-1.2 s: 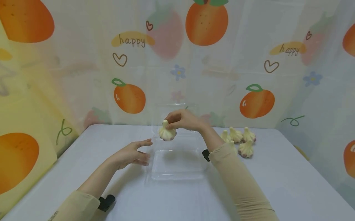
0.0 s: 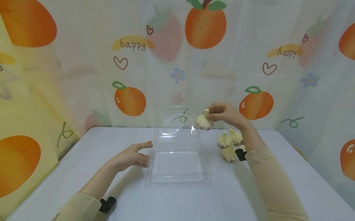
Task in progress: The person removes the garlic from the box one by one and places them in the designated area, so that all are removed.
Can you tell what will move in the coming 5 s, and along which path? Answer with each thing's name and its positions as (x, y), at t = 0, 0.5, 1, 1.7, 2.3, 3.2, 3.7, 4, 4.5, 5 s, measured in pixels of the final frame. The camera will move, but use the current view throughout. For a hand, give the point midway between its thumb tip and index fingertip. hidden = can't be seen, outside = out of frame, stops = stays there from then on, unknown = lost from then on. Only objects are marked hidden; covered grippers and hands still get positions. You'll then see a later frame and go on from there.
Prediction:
white garlic bulb: (205, 122) (226, 124) (245, 128) (259, 139) (260, 145) stops
right hand: (202, 116) (224, 119) (243, 123) (258, 134) (258, 139) (256, 142) (257, 142) (257, 142) (257, 141) (261, 130)

